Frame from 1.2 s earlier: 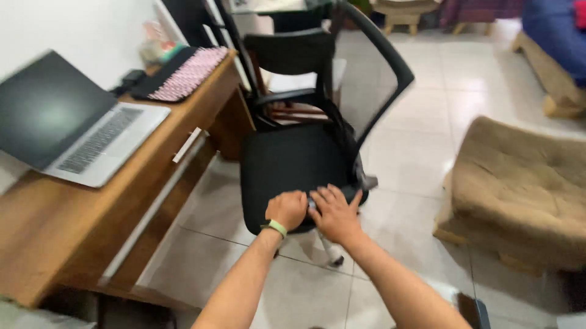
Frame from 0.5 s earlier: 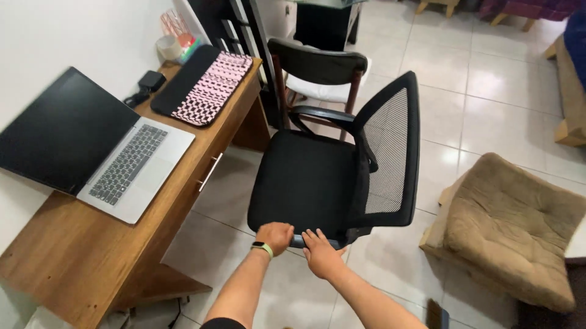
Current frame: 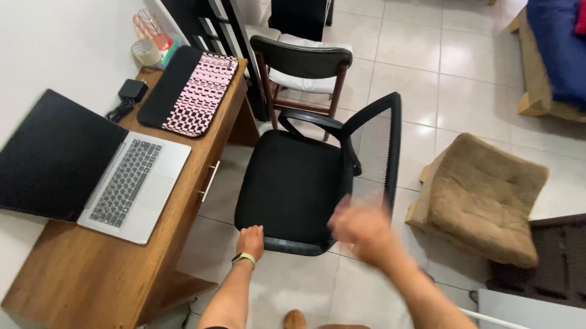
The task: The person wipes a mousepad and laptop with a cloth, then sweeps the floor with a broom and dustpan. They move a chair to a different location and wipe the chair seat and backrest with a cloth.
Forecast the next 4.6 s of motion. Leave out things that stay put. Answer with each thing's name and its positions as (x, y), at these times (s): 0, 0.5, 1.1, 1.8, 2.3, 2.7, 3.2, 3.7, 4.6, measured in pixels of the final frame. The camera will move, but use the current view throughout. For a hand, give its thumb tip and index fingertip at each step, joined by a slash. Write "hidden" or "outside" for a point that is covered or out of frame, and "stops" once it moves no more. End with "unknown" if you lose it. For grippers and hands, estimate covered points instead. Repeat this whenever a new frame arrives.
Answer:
black mesh-back office chair: (311, 187) (315, 192) (291, 198) (263, 207) (277, 210) (275, 220) (279, 204) (302, 203) outside
small white cloth: hidden hidden hidden (255, 295) (278, 289) hidden hidden hidden hidden
left hand: (262, 227)/(259, 238) (297, 246)/(296, 240) (265, 263)/(267, 257) (232, 286)/(237, 280) (292, 272)/(263, 270) (275, 268)/(262, 267) (289, 239)/(286, 232) (310, 259)/(292, 236) unknown
right hand: (336, 233)/(333, 224) (337, 230)/(334, 219) (317, 269)/(324, 268) (280, 264)/(284, 260) (307, 200)/(296, 176) (300, 218)/(284, 189) (313, 211)/(295, 184) (338, 198)/(310, 180) outside

